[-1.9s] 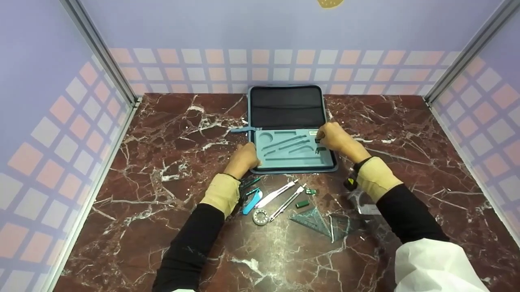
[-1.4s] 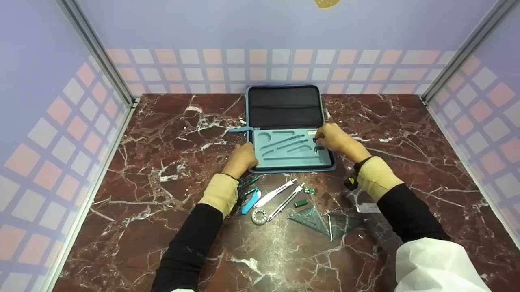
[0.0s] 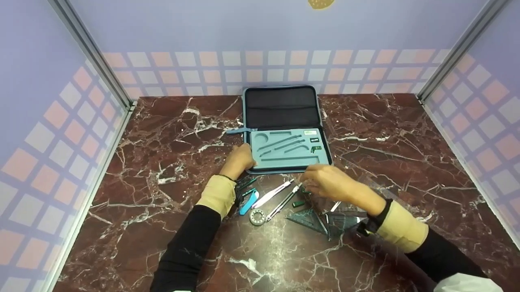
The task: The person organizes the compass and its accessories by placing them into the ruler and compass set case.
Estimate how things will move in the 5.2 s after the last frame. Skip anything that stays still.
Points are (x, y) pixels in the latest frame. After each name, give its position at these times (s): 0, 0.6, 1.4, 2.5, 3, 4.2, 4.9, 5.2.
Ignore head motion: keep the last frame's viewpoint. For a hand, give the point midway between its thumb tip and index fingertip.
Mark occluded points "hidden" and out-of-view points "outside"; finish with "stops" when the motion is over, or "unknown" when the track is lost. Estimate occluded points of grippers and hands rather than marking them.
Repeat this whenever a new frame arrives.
dark green lead tube: (299, 203) (299, 203) (297, 205) (298, 176) (301, 147) (291, 122) (278, 131) (277, 131)
right hand: (300, 183) (298, 201) (297, 201) (300, 177) (301, 147) (287, 119) (276, 126) (277, 127)

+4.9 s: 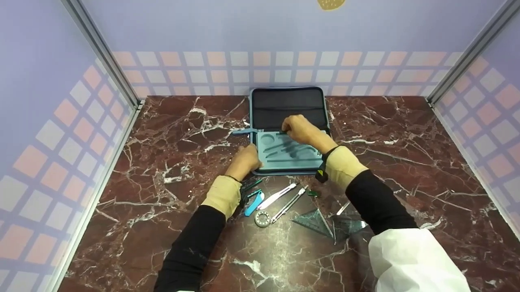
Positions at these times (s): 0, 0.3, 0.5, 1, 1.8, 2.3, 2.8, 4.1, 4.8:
right hand: (283, 127) (283, 128) (284, 128) (281, 130) (285, 131) (295, 144) (303, 164) (312, 196) (310, 194)

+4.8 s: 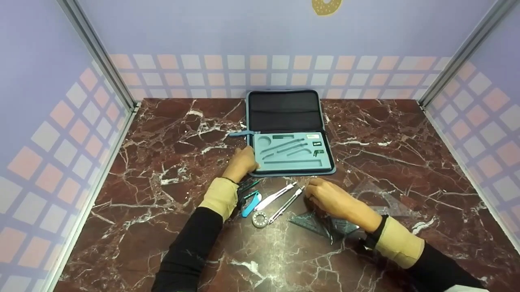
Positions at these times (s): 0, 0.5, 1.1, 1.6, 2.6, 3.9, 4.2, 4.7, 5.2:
small green compass attachment: (308, 193) (309, 192) (326, 166) (324, 147) (308, 127) (290, 133) stops
right hand: (307, 195) (309, 193) (317, 167) (315, 146) (299, 127) (285, 129) stops

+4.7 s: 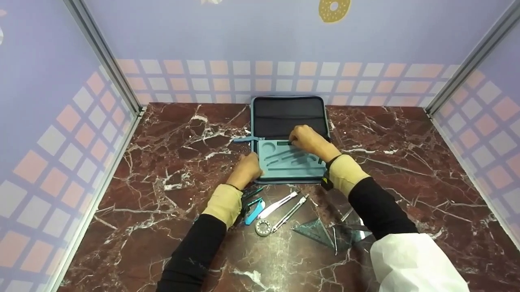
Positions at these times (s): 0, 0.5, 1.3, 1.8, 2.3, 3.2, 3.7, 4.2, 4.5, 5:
right hand: (289, 138) (288, 138) (289, 137) (291, 136) (292, 138) (295, 160) (295, 194) (293, 205) stops

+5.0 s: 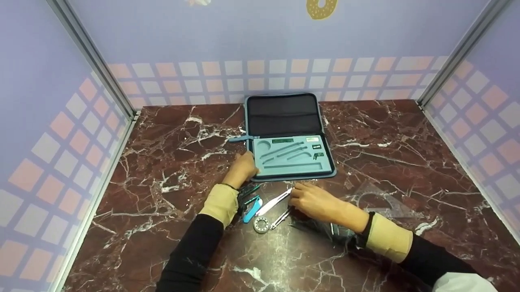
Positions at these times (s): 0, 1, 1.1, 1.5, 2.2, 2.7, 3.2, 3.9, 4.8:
silver drawing compass: (286, 213) (289, 206) (291, 201) (297, 172) (297, 151) (292, 142) (290, 135) (284, 145) (278, 150)
right hand: (290, 201) (296, 198) (298, 194) (305, 171) (304, 150) (300, 139) (296, 133) (289, 138) (283, 144)

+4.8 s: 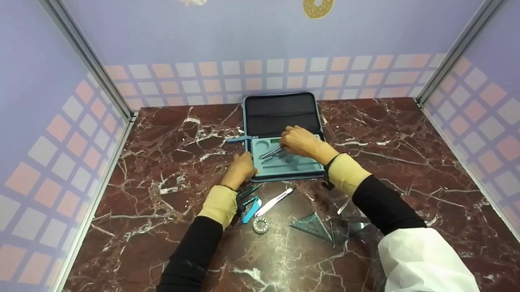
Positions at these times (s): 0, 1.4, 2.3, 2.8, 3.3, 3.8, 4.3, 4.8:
right hand: (281, 143) (282, 149) (277, 177) (275, 192) (275, 194) stops

